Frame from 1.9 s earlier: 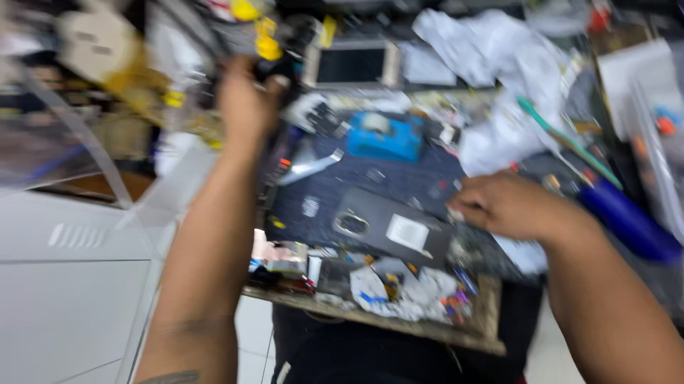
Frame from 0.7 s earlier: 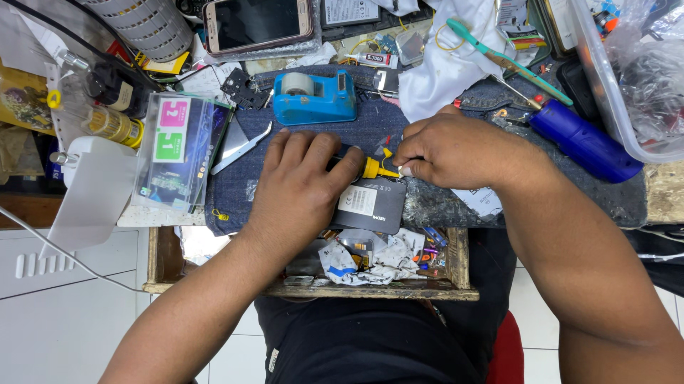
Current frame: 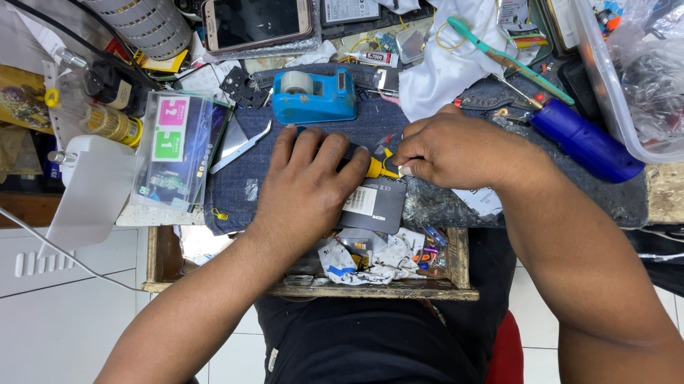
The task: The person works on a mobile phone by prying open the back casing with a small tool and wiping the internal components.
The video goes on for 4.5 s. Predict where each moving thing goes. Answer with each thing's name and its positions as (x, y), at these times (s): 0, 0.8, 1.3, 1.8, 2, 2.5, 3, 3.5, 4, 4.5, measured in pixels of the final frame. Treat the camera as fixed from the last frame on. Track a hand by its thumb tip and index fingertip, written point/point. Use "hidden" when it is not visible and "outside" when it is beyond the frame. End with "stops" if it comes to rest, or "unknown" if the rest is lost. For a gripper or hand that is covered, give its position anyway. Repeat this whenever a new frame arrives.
black squeeze bottle with yellow nozzle: (355, 163) (237, 139) (235, 152) stops
dark gray smartphone with white sticker: (358, 204) (358, 204) (358, 204) (340, 195) stops
thin metal razor blade: (402, 172) (404, 171) (396, 172) (398, 177) (398, 179) (402, 186) stops
left hand: (348, 180)/(365, 151) (242, 152)/(211, 122) (290, 216)/(277, 210) (400, 233)/(371, 191) (402, 237)/(371, 190) (403, 246)/(371, 172) (406, 244)/(375, 176) (409, 240)/(379, 177) (407, 244)/(375, 176) (407, 247)/(375, 175)
right hand: (407, 173)/(400, 167) (407, 172)/(403, 165) (405, 174)/(396, 167) (403, 174)/(400, 173) (407, 181)/(396, 175) (412, 188)/(409, 184) (407, 190)/(406, 181) (413, 187)/(405, 183) (407, 187)/(406, 182) (403, 194)/(399, 188)

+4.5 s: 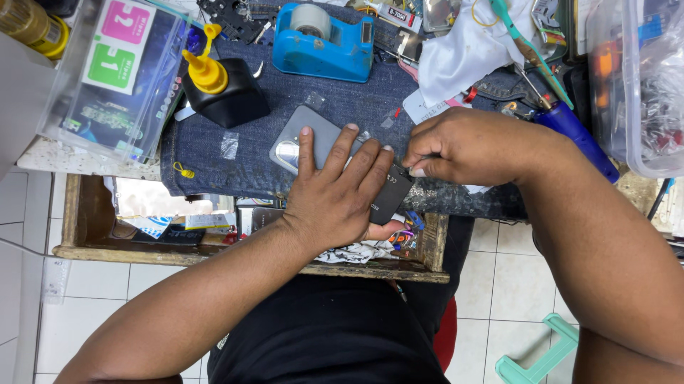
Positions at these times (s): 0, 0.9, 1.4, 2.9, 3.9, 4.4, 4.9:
thin metal razor blade: (411, 171) (420, 166) (421, 172) (414, 179) (417, 190) hidden hidden
left hand: (404, 231)/(383, 151) (405, 226)/(382, 147) (405, 228)/(382, 145) (389, 231)/(389, 151) (390, 229)/(389, 151) (407, 238)/(420, 157) (227, 289)/(209, 269)
right hand: (413, 177)/(407, 169) (424, 172)/(416, 160) (420, 180)/(419, 171) (421, 188)/(422, 180) (416, 193)/(417, 193) (566, 175)/(565, 164) outside

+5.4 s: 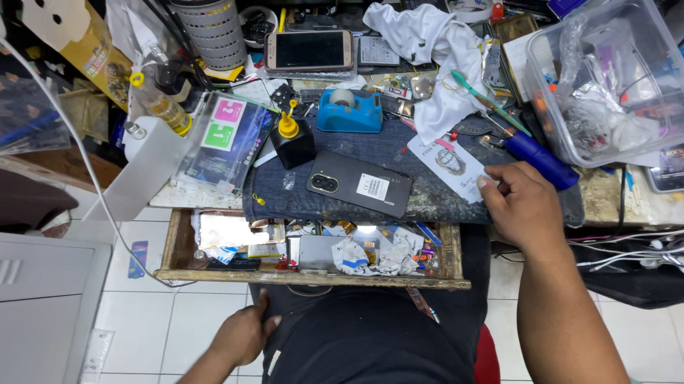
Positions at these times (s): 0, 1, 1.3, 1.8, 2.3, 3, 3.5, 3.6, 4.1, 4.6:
white printed 'Full Glass' plastic card: (451, 164) (463, 178) (443, 174) (438, 181) (449, 170) (497, 164) (471, 177) (468, 181) (460, 193) (439, 204)
left hand: (281, 321)/(268, 296) (387, 229)/(405, 173) (388, 231)/(401, 173) (388, 231)/(396, 169) stops
right hand: (479, 180)/(488, 167) (468, 194)/(470, 180) (459, 182)/(455, 169) (426, 184)/(441, 179) (439, 169)/(444, 166) (442, 185)/(444, 173) (424, 185)/(426, 180) (423, 185)/(425, 181) (423, 187)/(429, 179) (419, 187)/(424, 186)

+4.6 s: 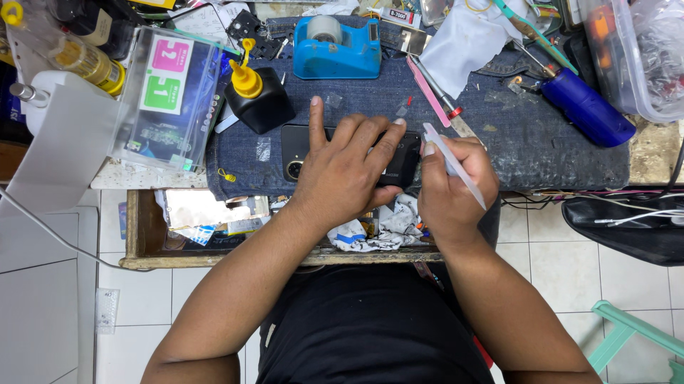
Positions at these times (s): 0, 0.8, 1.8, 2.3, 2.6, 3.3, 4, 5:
white printed 'Full Glass' plastic card: (454, 165) (450, 146) (440, 142) (446, 128) (455, 113) (474, 106) (441, 145) (420, 167)
left hand: (393, 198)/(401, 123) (408, 191)/(395, 118) (408, 175)/(384, 114) (408, 175)/(384, 114) (407, 173)/(386, 114) (401, 186)/(397, 134) (398, 189)/(392, 132) (394, 180)/(393, 129)
right hand: (430, 146)/(437, 145) (433, 137)/(437, 136) (422, 129)/(425, 133) (421, 127)/(420, 124) (421, 126)/(425, 115) (438, 119)/(438, 113) (422, 135)/(429, 116) (414, 132)/(426, 121)

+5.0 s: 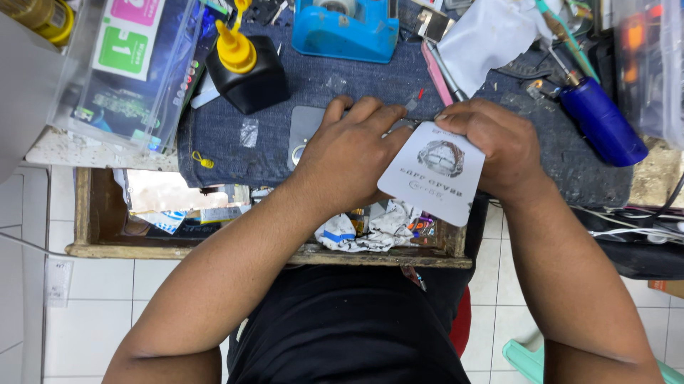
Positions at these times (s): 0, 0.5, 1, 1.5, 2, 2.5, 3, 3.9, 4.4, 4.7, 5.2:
dark gray smartphone with white sticker: (358, 141) (362, 151) (366, 146) (372, 147) (372, 147) (372, 147) (366, 138) (364, 132) stops
thin metal razor blade: (473, 125) (473, 125) (473, 125) (473, 125) (475, 128) (481, 126) (481, 119) (489, 152) (450, 108) (440, 107) (440, 106)
white printed 'Full Glass' plastic card: (433, 173) (432, 117) (473, 109) (593, 101) (403, 23) outside outside (394, 7) (398, 7) stops
left hand: (401, 183)/(409, 127) (405, 199)/(409, 142) (407, 197)/(414, 137) (474, 185)/(483, 121) (358, 76)/(346, 60) (370, 115)/(369, 61) (399, 156)/(395, 57) (406, 163)/(405, 60) (404, 180)/(407, 59) stops
right hand: (431, 134)/(447, 123) (438, 122)/(444, 122) (456, 117)/(456, 115) (514, 165)/(511, 152) (481, 148)/(491, 145) (481, 145)/(494, 126) (487, 137)/(483, 104) (522, 176)/(496, 152) (470, 113)/(470, 99) (459, 119)/(453, 95) (457, 112)/(452, 97)

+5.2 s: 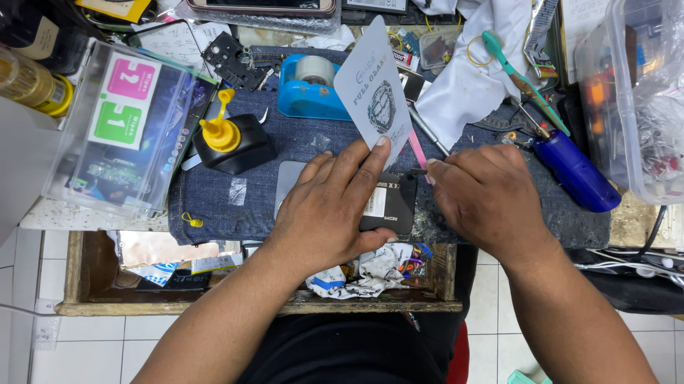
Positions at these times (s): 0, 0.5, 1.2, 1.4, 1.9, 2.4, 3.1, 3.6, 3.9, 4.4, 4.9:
dark gray smartphone with white sticker: (346, 197) (347, 197) (347, 197) (346, 197) (344, 198) (341, 198) (349, 201) (359, 204) stops
thin metal razor blade: (419, 173) (419, 173) hidden hidden hidden hidden (432, 189) (444, 209) (442, 216) (442, 237) (439, 243)
white printed 'Full Glass' plastic card: (374, 92) (374, 93) (374, 95) (376, 97) (381, 98) (391, 103) (396, 102) (417, 114) (423, 120) (432, 128) (433, 132)
left hand: (392, 244)/(383, 141) (390, 244)/(383, 140) (389, 245)/(383, 141) (390, 241)/(383, 140) (386, 246)/(387, 146) (385, 245)/(391, 149) (388, 251)/(398, 152) (392, 264)/(418, 163) (393, 265)/(421, 168) (390, 266)/(421, 174) (390, 266)/(420, 179)
right hand: (434, 180)/(429, 170) (433, 182)/(426, 170) (432, 185)/(424, 172) (435, 188)/(426, 177) (431, 181)/(430, 178) (426, 196)/(417, 182) (436, 194)/(431, 183) (442, 214)/(440, 206) (438, 220)/(441, 214) (432, 226)/(428, 227) (431, 229)/(427, 227)

